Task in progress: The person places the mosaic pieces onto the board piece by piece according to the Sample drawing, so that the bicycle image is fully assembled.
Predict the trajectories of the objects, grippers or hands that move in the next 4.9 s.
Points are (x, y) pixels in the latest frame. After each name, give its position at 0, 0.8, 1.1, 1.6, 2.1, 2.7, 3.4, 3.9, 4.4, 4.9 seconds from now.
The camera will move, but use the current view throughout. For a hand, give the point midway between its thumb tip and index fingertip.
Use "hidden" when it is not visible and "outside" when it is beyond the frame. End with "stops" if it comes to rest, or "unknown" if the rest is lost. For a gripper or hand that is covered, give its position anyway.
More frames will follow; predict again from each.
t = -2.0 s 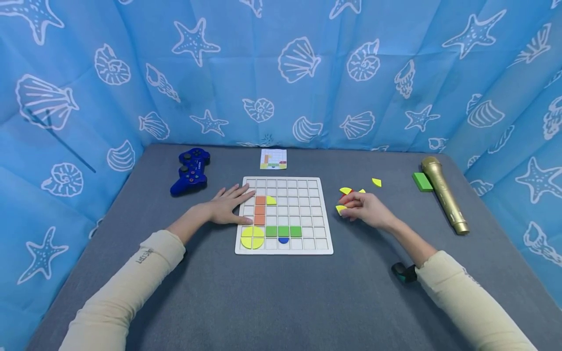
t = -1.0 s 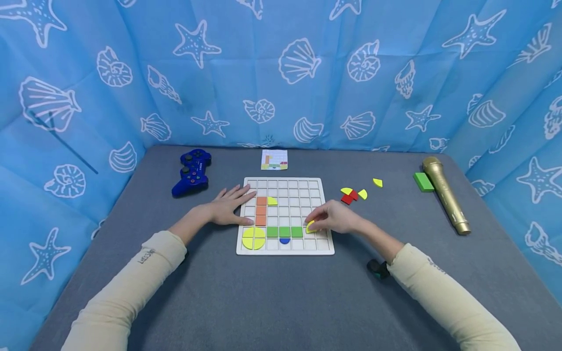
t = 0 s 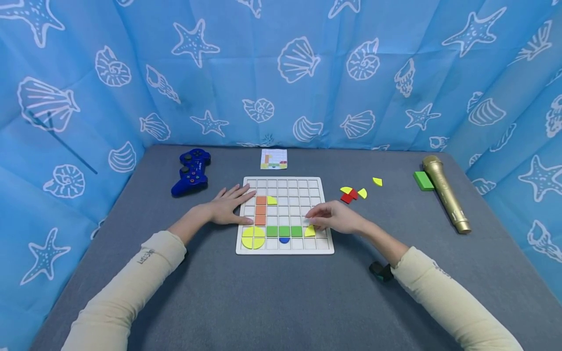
yellow quarter-circle tile: (363, 193) (363, 193) (363, 193) (363, 193) (363, 193) (361, 192) (366, 189) (359, 194) (338, 217) (322, 233)
right hand: (314, 221) (314, 220) (326, 206) (358, 181) (377, 179) (367, 189) (369, 189) (360, 194) (342, 217) (328, 234)

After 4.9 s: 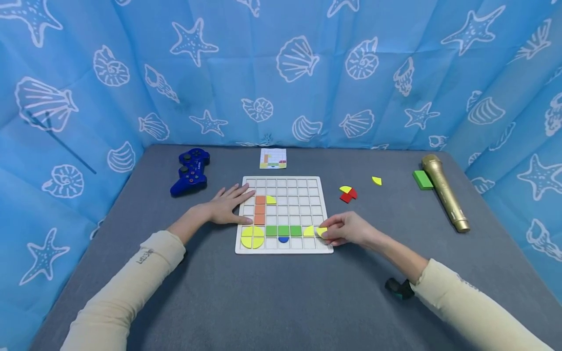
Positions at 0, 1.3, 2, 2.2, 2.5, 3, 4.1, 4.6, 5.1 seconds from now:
yellow quarter-circle tile: (321, 232) (309, 242) stops
right hand: (327, 233) (318, 236) (316, 239) (319, 237) (326, 230) (352, 197) (353, 182) (349, 186) (346, 185)

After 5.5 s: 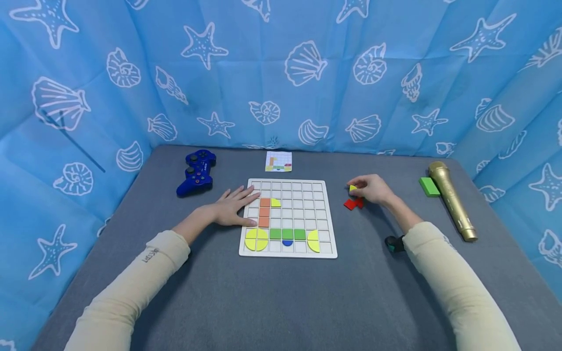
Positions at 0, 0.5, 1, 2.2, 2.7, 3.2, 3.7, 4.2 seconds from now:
yellow quarter-circle tile: (353, 188) (349, 195) (336, 215) (325, 232) stops
right hand: (355, 189) (352, 192) (339, 211) (327, 230) (327, 231) (329, 228) (327, 228) (330, 224)

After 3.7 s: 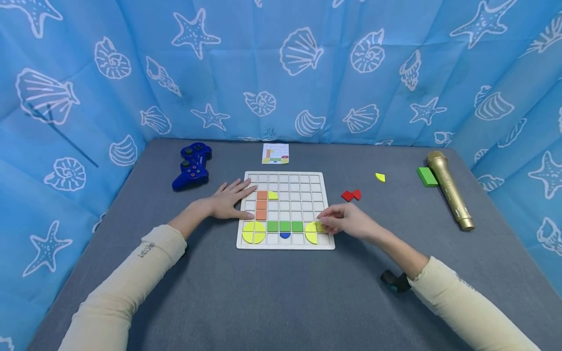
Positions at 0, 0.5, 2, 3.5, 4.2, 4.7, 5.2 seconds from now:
yellow quarter-circle tile: (380, 176) (380, 176) (380, 176) (354, 178) (332, 206) (326, 231) (323, 238)
right hand: (325, 221) (328, 216) (396, 168) (361, 177) (339, 204) (331, 228) (328, 236)

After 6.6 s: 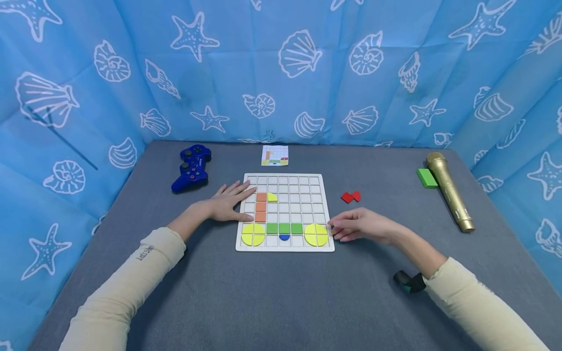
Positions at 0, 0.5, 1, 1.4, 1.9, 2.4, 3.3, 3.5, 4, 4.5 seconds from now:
red quarter-circle tile: (357, 196) (357, 196) (356, 195) (356, 195) (357, 190) (357, 184) (332, 194) (329, 196) (324, 201) (320, 202)
right hand: (338, 224) (368, 191) (361, 192) (360, 192) (358, 191) (358, 184) (335, 195) (332, 197) (325, 201) (319, 202)

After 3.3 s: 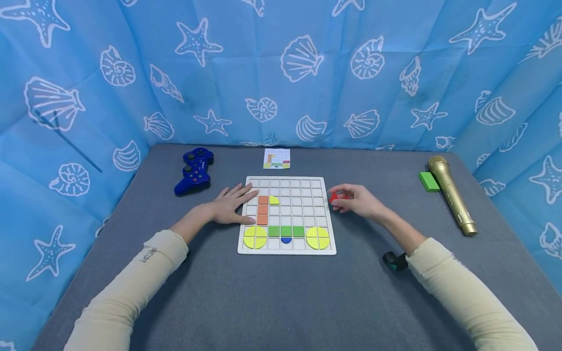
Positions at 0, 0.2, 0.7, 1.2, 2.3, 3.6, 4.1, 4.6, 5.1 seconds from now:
red quarter-circle tile: (334, 197) (331, 199) (326, 203) (321, 205) (317, 208) (310, 221) stops
right hand: (337, 197) (334, 200) (327, 204) (321, 204) (319, 205) (314, 215) (315, 214) (313, 204) (312, 207)

